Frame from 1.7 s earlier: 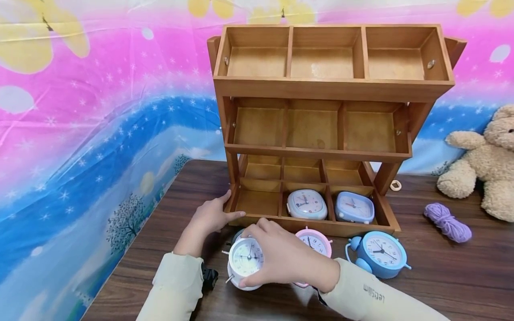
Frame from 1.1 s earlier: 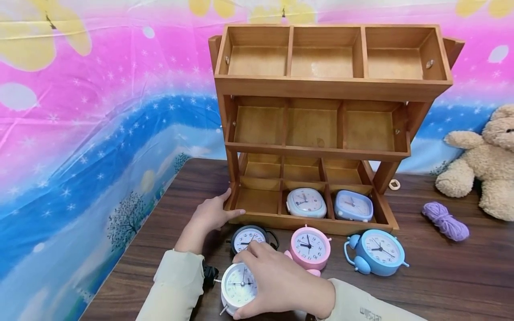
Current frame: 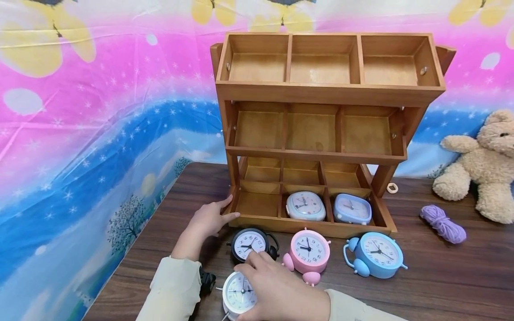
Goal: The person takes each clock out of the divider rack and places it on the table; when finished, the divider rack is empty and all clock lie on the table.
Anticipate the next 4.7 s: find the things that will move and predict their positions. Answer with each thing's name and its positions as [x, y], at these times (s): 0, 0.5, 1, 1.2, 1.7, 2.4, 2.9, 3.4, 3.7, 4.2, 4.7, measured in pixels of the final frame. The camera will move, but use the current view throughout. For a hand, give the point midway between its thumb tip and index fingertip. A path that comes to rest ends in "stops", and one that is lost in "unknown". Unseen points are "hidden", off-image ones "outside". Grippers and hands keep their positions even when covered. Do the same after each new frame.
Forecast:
right hand: [230, 290] [231, 288] [231, 287] [230, 283] [241, 246] [277, 200] [286, 201] [284, 201] [286, 200] [285, 200] [283, 197]

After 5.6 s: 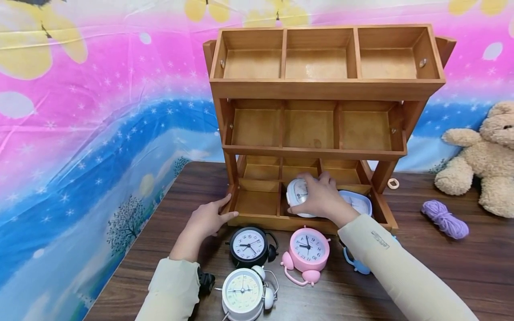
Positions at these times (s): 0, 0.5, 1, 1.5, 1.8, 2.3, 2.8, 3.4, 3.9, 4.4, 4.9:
light blue rounded clock with colorful dial: [304, 197] [306, 203] [303, 229] [304, 262] [311, 286] [317, 306] [319, 309] [320, 311] stops
right hand: [288, 191] [292, 202] [290, 224] [286, 257] [292, 279] [296, 300] [297, 303] [299, 306] [296, 295] [309, 228] [322, 200]

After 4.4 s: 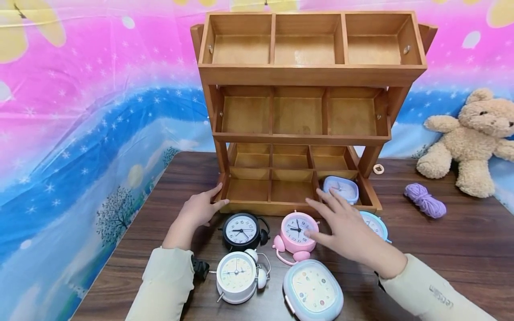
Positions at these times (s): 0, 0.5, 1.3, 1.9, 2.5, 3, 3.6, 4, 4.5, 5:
periwinkle square clock: [341, 191] [341, 191] [340, 190] [339, 189] [338, 188] [338, 184] [340, 182] [342, 192] [351, 224] [361, 248]
right hand: [299, 213] [312, 187] [323, 182] [328, 187] [327, 186] [327, 180] [328, 177] [332, 188] [335, 214] [343, 243]

